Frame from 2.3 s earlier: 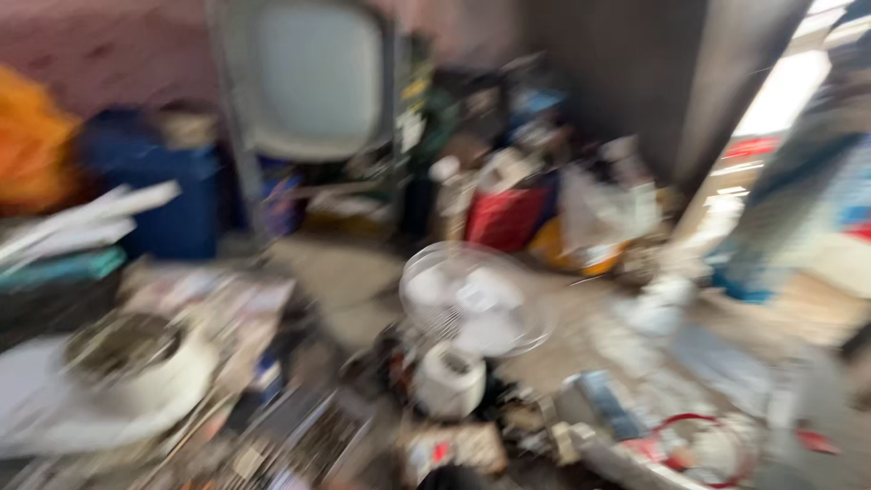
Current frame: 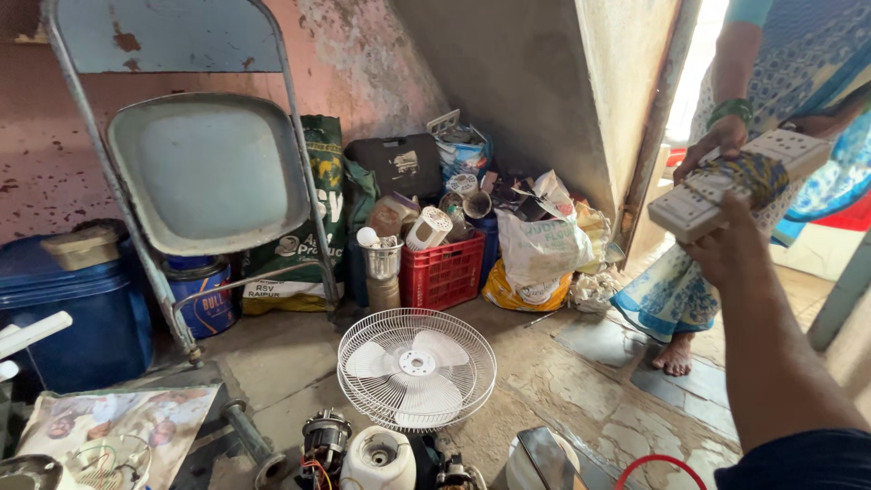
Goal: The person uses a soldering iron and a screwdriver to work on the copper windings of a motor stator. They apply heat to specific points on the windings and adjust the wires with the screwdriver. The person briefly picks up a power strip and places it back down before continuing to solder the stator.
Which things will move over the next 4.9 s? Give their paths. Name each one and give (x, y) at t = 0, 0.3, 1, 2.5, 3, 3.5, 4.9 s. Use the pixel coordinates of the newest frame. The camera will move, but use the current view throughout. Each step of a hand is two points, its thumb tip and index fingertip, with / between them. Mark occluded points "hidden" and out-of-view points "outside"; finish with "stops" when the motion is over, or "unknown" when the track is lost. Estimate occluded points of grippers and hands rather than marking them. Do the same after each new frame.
white power strip wrapped in yellow-blue cord: (739, 184) (671, 251) (482, 369) (438, 402) (433, 409) (429, 417) outside
right hand: (716, 150)/(713, 156) (625, 259)/(628, 236) (465, 393)/(466, 370) (424, 426)/(421, 396) (455, 414)/(422, 406) (439, 427)/(421, 418) outside

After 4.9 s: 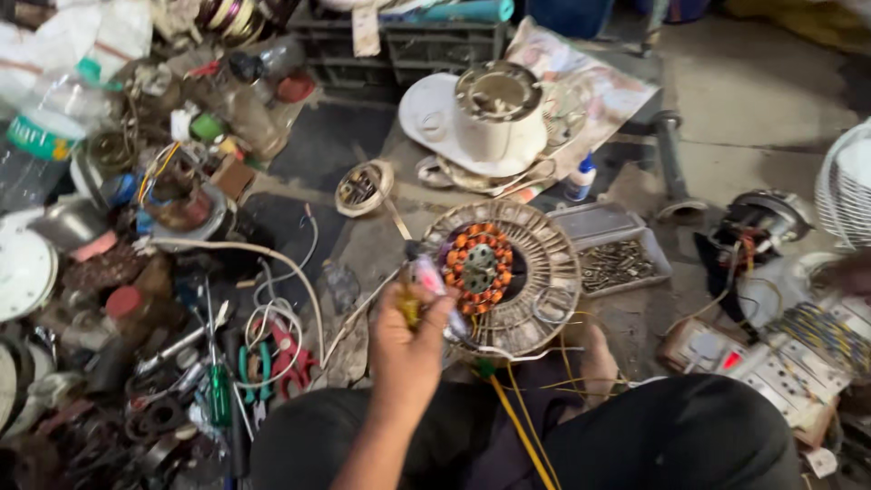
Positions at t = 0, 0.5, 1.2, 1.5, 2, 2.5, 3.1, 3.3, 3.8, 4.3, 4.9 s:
soldering iron with red light: (430, 282) (586, 323) (587, 332) (640, 299) (638, 298) (617, 318) (601, 329) (601, 331) (601, 331) (600, 332) (579, 326)
small yellow screwdriver: (407, 302) (454, 335) (378, 272) (517, 478) hidden hidden hidden hidden hidden hidden (466, 462)
small coil of silver solder wire: hidden hidden hidden hidden hidden (493, 238) (470, 231) (472, 232) (471, 235) (467, 233) (379, 235)
left hand: (447, 302)/(433, 304) (475, 336)/(456, 325) (391, 288)/(377, 273) outside/(483, 462) (541, 320)/(543, 311) (501, 266)/(493, 263) (479, 274)/(480, 264) (477, 274)/(479, 265) (473, 282)/(480, 268) (470, 279)/(477, 267) (393, 257)/(388, 254)
right hand: (722, 315)/(738, 273) (611, 358)/(602, 336) (611, 355)/(611, 335) (665, 321)/(650, 320) (653, 312)/(627, 305) (641, 323)/(607, 329) (624, 330)/(594, 343) (626, 330)/(595, 344) (625, 331)/(594, 344) (624, 331)/(595, 344) (604, 343)/(591, 340)

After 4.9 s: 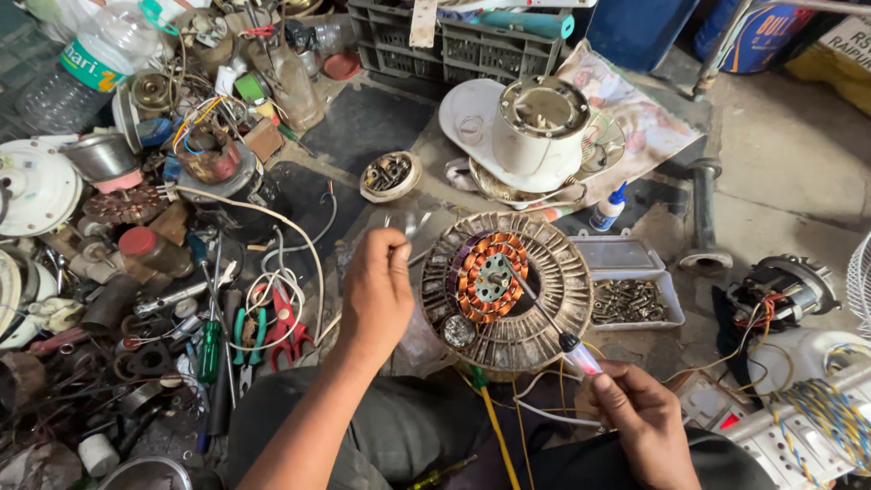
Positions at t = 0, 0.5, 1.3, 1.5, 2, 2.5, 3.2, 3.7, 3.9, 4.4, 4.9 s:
soldering iron with red light: (581, 358) (560, 359) (558, 358) (555, 358) (561, 360) (564, 365) (563, 398) (564, 408) (563, 408) (583, 408) (649, 336)
small coil of silver solder wire: (399, 226) (433, 252) (445, 260) (445, 260) (443, 260) (441, 260) (441, 262) (440, 263) (441, 263) (441, 262) (360, 256)
left hand: (408, 251)/(404, 247) (430, 271)/(428, 266) (437, 275)/(437, 272) (436, 274)/(437, 272) (435, 275)/(436, 273) (434, 276)/(436, 274) (433, 278)/(434, 273) (431, 279)/(432, 277) (431, 279)/(432, 278) (431, 280)/(430, 273) (400, 295)/(384, 255)
right hand: (603, 380)/(589, 374) (572, 388)/(581, 364) (569, 387)/(581, 363) (566, 389)/(578, 364) (570, 392)/(582, 365) (572, 392)/(585, 368) (568, 406)/(579, 388) (571, 414)/(584, 390) (570, 411)/(582, 385) (586, 422)/(590, 395) (649, 361)/(654, 355)

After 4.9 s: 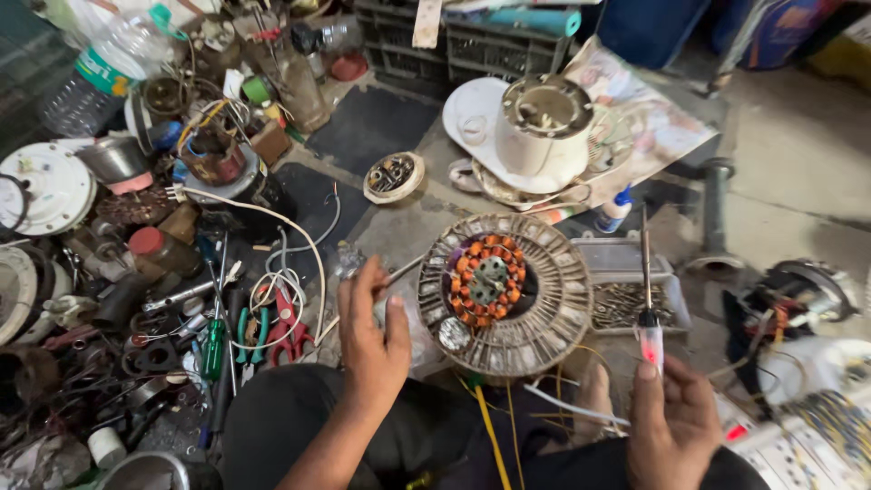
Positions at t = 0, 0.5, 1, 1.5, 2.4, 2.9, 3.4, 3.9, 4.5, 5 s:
soldering iron with red light: (651, 343) (713, 372) (691, 368) (683, 343) (662, 350) (662, 366) (662, 370) (656, 366) (660, 363) (625, 353)
small coil of silver solder wire: (352, 259) (283, 293) (305, 266) (405, 230) (437, 234) (441, 247) (442, 249) (439, 235) hidden hidden
left hand: (392, 298)/(376, 258) (344, 323)/(331, 284) (357, 304)/(338, 262) (449, 271)/(428, 237) (448, 252)/(453, 242) (465, 271)/(457, 257) (461, 275)/(460, 264) (445, 240)/(446, 248) (476, 247)/(476, 261) (451, 254)/(459, 259)
right hand: (650, 370)/(657, 363) (698, 391)/(691, 389) (659, 379)/(660, 392) (657, 356)/(661, 364) (641, 366)/(643, 370) (641, 383)/(645, 386) (641, 387)/(644, 384) (636, 383)/(640, 384) (639, 378)/(642, 382) (597, 368)/(604, 371)

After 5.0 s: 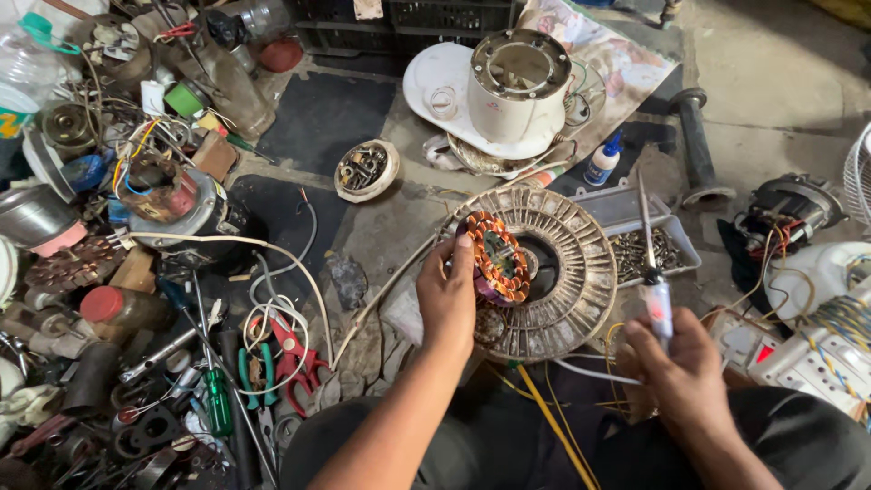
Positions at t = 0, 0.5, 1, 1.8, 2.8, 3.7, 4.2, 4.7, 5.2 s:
soldering iron with red light: (657, 304) (532, 248) (539, 242) (609, 300) (616, 370) (615, 362) (620, 361) (614, 360) (626, 357)
small coil of silver solder wire: hidden (427, 245) (433, 237) (444, 222) (447, 220) (448, 220) (449, 219) (449, 220) hidden
left hand: (464, 242)/(470, 245) (448, 240)/(435, 223) (482, 274)/(486, 253) (482, 289)/(492, 265) (484, 288)/(492, 264) (485, 286)/(494, 263) (484, 287)/(494, 263) (484, 286)/(493, 263) (483, 280)/(492, 257)
right hand: (633, 324)/(638, 325) (488, 284)/(513, 264) (503, 270)/(520, 257) (624, 325)/(594, 312) (632, 394)/(632, 365) (635, 391)/(636, 354) (639, 391)/(642, 349) (635, 390)/(635, 347) (653, 391)/(645, 357)

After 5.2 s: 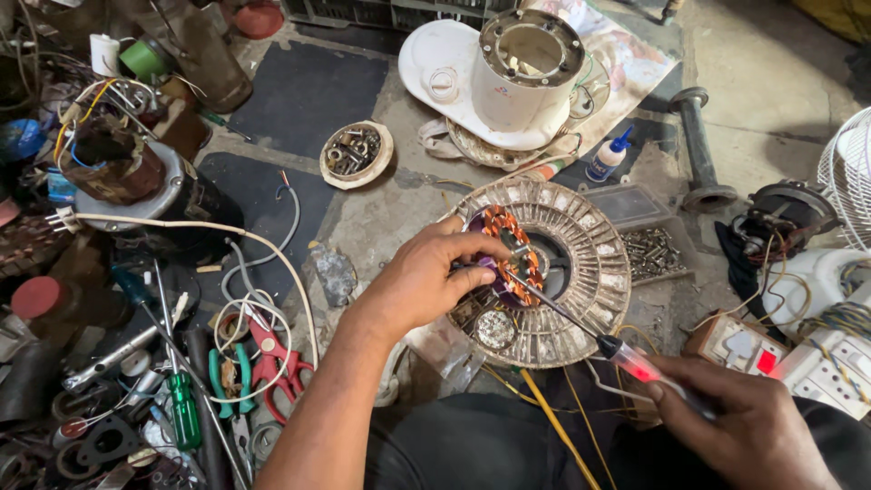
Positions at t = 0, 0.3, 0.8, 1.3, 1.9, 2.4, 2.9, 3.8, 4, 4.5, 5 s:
soldering iron with red light: (631, 362) (629, 364) (628, 365) (630, 362) (611, 360) (614, 360) (618, 361) (625, 365) stops
small coil of silver solder wire: hidden hidden hidden hidden hidden (404, 214) (439, 223) (457, 229) stops
left hand: (494, 280)/(504, 256) (497, 280)/(502, 260) (497, 281)/(502, 263) (496, 279)/(505, 253) (349, 184)/(347, 159) (460, 231)/(470, 193) (491, 303)/(495, 248) (496, 294)/(498, 259) stops
right hand: (661, 399)/(651, 362) (659, 398)/(657, 362) (659, 402)/(657, 360) (656, 398)/(653, 365) (636, 392)/(632, 359) (639, 392)/(635, 364) (639, 393)/(641, 364) (648, 398)/(645, 364) (643, 396)/(645, 363) (655, 392)/(652, 352) (652, 397)/(648, 357)

